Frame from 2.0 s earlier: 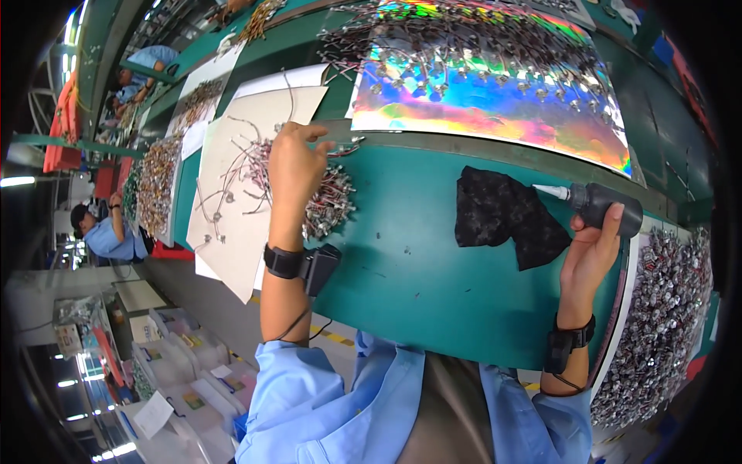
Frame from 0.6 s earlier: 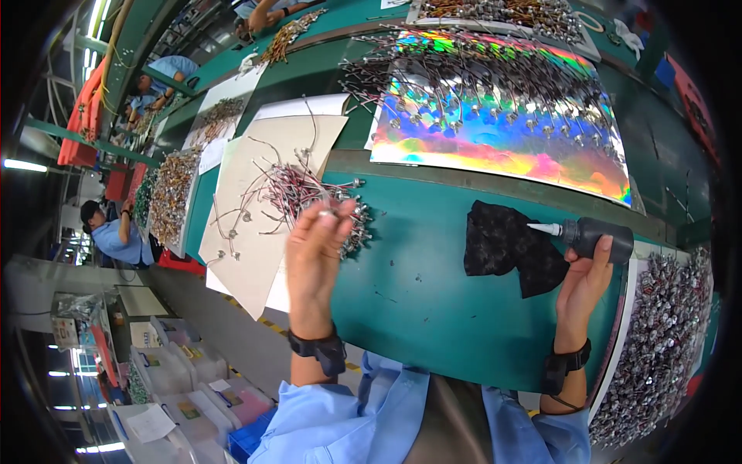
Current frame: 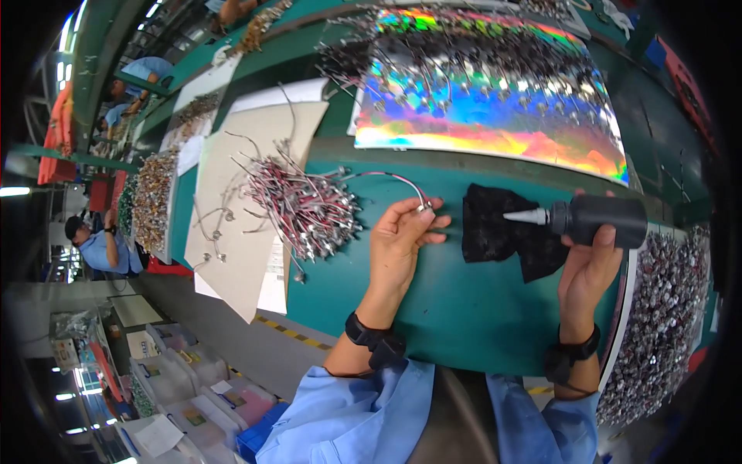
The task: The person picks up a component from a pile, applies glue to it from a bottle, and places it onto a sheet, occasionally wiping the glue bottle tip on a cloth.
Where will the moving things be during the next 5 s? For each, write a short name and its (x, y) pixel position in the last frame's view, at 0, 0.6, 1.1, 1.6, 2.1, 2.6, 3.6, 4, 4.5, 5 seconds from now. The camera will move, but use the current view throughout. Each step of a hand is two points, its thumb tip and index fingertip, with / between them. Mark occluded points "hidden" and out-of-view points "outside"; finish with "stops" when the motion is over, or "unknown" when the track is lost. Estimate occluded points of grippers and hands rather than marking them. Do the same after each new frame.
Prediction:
dark glue bottle with white nozzle: (594, 220) (570, 247) (563, 246) (561, 250) (562, 250) (562, 249) (563, 247) (572, 220) (610, 212) (612, 219)
metal component with red and white wires: (424, 206) (459, 236) (459, 238) (457, 238) (457, 237) (457, 237) (457, 236) (452, 238) (374, 169) (459, 95)
left hand: (423, 212)/(422, 197) (459, 243)/(456, 228) (461, 247)/(458, 232) (461, 247)/(457, 232) (462, 247)/(457, 232) (460, 247)/(455, 232) (457, 245)/(453, 228) (452, 245)/(450, 227) (380, 172)/(372, 150) (460, 100)/(450, 93)
right hand: (611, 222)/(604, 190) (575, 277)/(591, 208) (562, 274)/(583, 207) (559, 278)/(583, 207) unknown

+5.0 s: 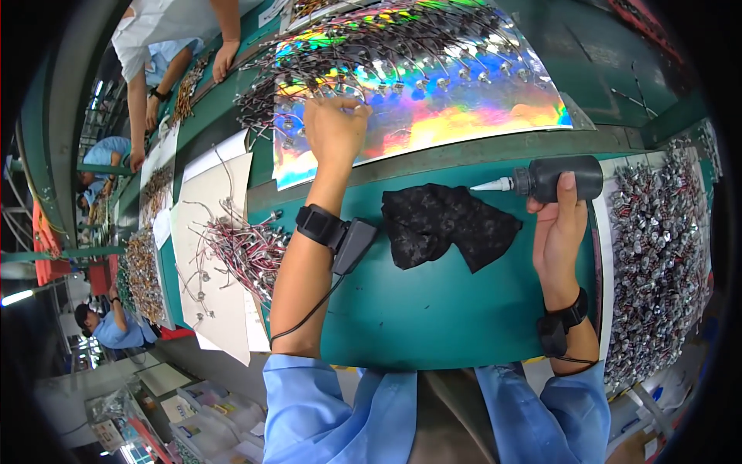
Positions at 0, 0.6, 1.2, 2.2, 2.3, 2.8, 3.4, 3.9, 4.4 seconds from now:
dark glue bottle with white nozzle: (556, 179) (564, 181) (493, 178) (546, 159) (546, 160) (542, 169) (534, 163) (517, 176) (517, 188)
black cloth: (448, 223) (448, 223) (446, 230) (427, 233) stops
metal component with red and white wires: hidden hidden hidden hidden hidden (261, 282) (176, 302) (190, 265) (328, 243)
left hand: (364, 111)/(354, 107) (379, 163)/(362, 153) (400, 214)/(404, 223) (330, 275)/(314, 259) (276, 289)/(259, 281) (265, 283)/(256, 277) (177, 311)/(174, 297) (194, 274)/(186, 256) (325, 249)/(319, 229)
right hand: (573, 174)/(552, 168) (582, 178)/(557, 168) (499, 171)/(485, 174) (569, 148)/(543, 139) (569, 148)/(543, 137) (566, 156)/(538, 143) (564, 150)/(532, 135) (549, 165)/(521, 147) (543, 184)/(514, 159)

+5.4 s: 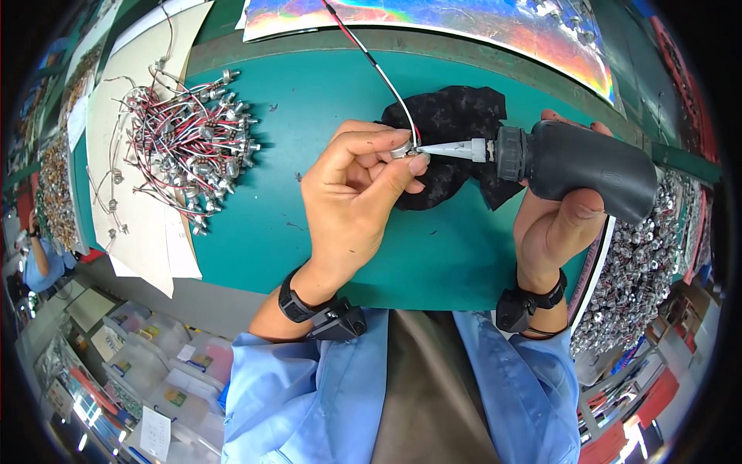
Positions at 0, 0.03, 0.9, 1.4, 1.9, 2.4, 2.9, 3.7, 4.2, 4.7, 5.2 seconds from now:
dark glue bottle with white nozzle: (577, 166) (577, 166) (577, 165) (580, 172) (580, 171) (580, 170) (586, 137) (609, 143) (616, 143) (617, 137) (623, 140)
metal component with red and white wires: (407, 151) (406, 152) (406, 152) (407, 152) (408, 152) (409, 152) (404, 154) (410, 172) outside outside outside
right hand: (599, 209)/(591, 115) (599, 209)/(592, 116) (596, 210)/(591, 115) (591, 221)/(590, 118) (591, 219)/(590, 117) (591, 213)/(588, 117) (605, 151)/(586, 109) (631, 154)/(615, 125) (632, 151)/(613, 131) (631, 141)/(611, 125) (636, 145)/(618, 127)

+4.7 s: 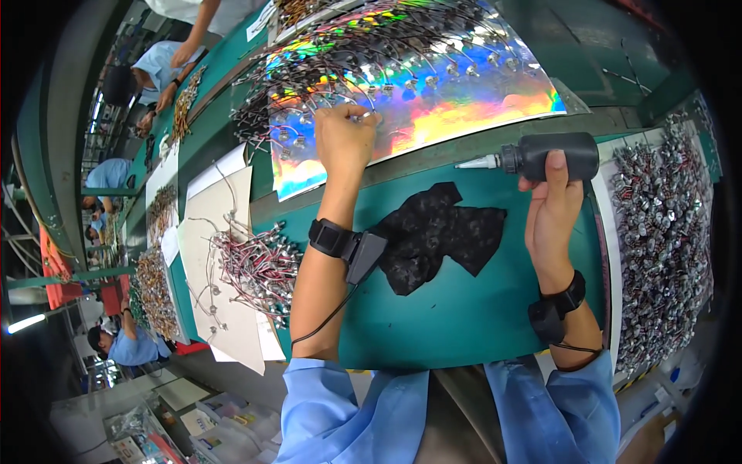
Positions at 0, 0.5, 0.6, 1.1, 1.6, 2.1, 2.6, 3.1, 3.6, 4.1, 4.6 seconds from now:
dark glue bottle with white nozzle: (551, 157) (556, 156) (557, 157) (531, 160) (537, 158) (537, 161) (534, 160) (532, 178) (498, 230) (487, 235) (486, 234)
metal component with red and white wires: hidden hidden hidden hidden hidden (173, 321) (257, 292) (363, 243) (389, 257) stops
left hand: (374, 118)/(357, 113) (364, 151)/(346, 139) (350, 177)/(333, 167) (280, 289)/(277, 286) (291, 244)/(280, 245) (170, 326)/(164, 314) (243, 295)/(237, 283) (360, 248)/(357, 229) (393, 264)/(385, 250) stops
right hand: (561, 151)/(546, 148) (566, 152)/(550, 145) (570, 152)/(552, 145) (559, 147)/(533, 142) (563, 146)/(536, 141) (564, 148)/(538, 141) (560, 148)/(532, 141) (561, 171)/(532, 142) (509, 259)/(505, 175) (480, 270)/(501, 178) (483, 268)/(498, 179)

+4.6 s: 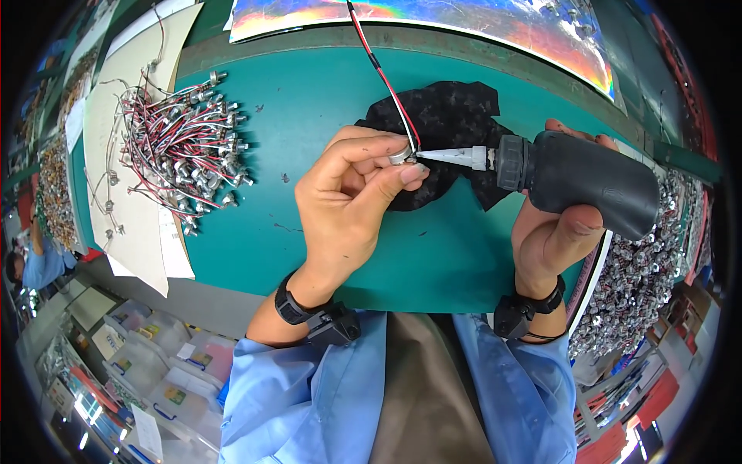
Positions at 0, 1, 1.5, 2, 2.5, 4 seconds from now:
dark glue bottle with white nozzle: (580, 179) (580, 175) (579, 172) (602, 139) (620, 140) (614, 124)
metal component with red and white wires: (403, 155) (403, 157) (400, 157) (392, 153) (349, 82) hidden
left hand: (406, 171)/(402, 147) (402, 171)/(400, 145) (399, 169)/(396, 143) (392, 166)/(390, 136) (351, 96)/(339, 58) (197, 188)/(183, 185)
right hand: (594, 226)/(595, 124) (591, 225)/(597, 124) (591, 216)/(596, 120) (625, 155)/(605, 117) (642, 153)/(618, 125) (641, 135)/(614, 114)

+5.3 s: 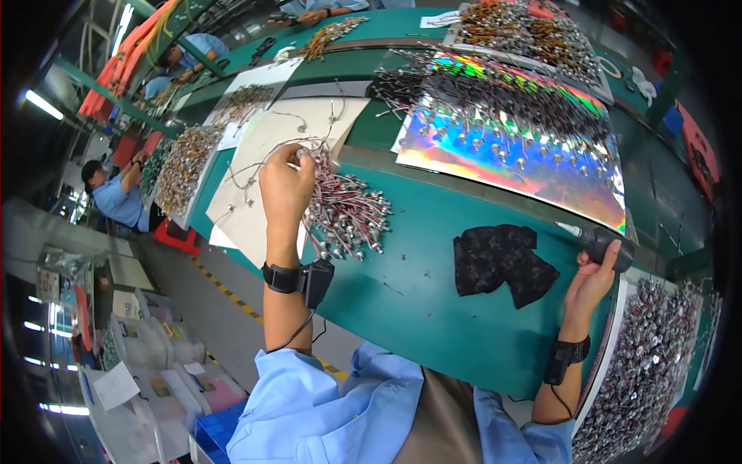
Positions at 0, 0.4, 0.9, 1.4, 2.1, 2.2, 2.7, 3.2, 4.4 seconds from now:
dark glue bottle with white nozzle: (603, 247) (604, 249) (603, 244) (600, 248) (601, 246) (601, 247) (601, 248) (600, 246) (595, 230)
metal component with red and white wires: (301, 155) (340, 184) (370, 201) (387, 212) (390, 220) (391, 219) (414, 197) (362, 160) (447, 210)
left hand: (305, 152)/(297, 148) (332, 190)/(338, 176) (361, 200)/(367, 197) (378, 215)/(390, 209) (384, 218)/(398, 204) (387, 216)/(400, 201) (416, 197)/(416, 186) (369, 163)/(368, 153) (449, 218)/(450, 208)
right hand: (619, 244)/(602, 241) (622, 247)/(605, 241) (620, 244)/(604, 236) (617, 249)/(603, 244) (618, 246)/(600, 242) (618, 245)/(600, 241) (618, 244)/(604, 237) (615, 243)/(601, 238) (618, 236)/(603, 207)

